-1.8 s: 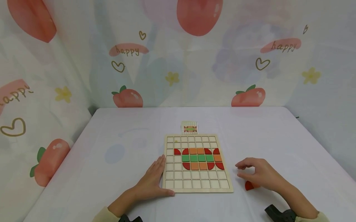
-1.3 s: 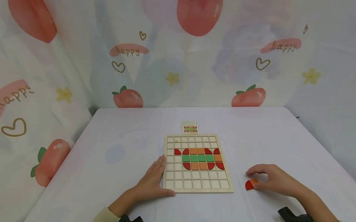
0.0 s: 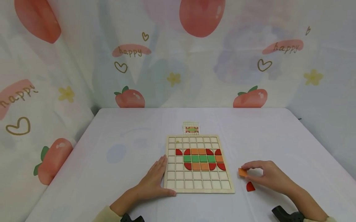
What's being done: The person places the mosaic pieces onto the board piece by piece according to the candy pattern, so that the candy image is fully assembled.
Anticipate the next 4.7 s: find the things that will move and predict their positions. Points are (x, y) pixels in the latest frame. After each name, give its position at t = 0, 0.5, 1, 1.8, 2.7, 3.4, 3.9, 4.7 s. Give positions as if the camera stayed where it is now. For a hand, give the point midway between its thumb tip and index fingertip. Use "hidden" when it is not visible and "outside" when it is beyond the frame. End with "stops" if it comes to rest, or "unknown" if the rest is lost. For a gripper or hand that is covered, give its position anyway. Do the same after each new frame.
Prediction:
orange square mosaic tile: (243, 172) (228, 167) (212, 163) (194, 158) (181, 158) stops
right hand: (248, 173) (233, 167) (218, 163) (199, 159) (187, 158) (186, 159) (186, 159) (211, 159)

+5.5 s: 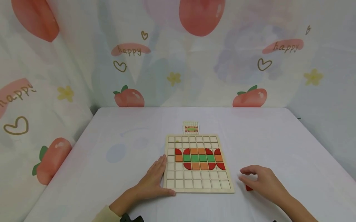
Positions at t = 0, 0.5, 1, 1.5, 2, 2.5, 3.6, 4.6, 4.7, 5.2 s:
red quarter-circle mosaic tile: (249, 187) (249, 185) (248, 182) (246, 180) (246, 176) (245, 175) (209, 165) (182, 165) (181, 165) (180, 165)
right hand: (244, 175) (253, 184) (254, 185) (252, 179) (249, 176) (247, 175) (211, 166) (184, 166) stops

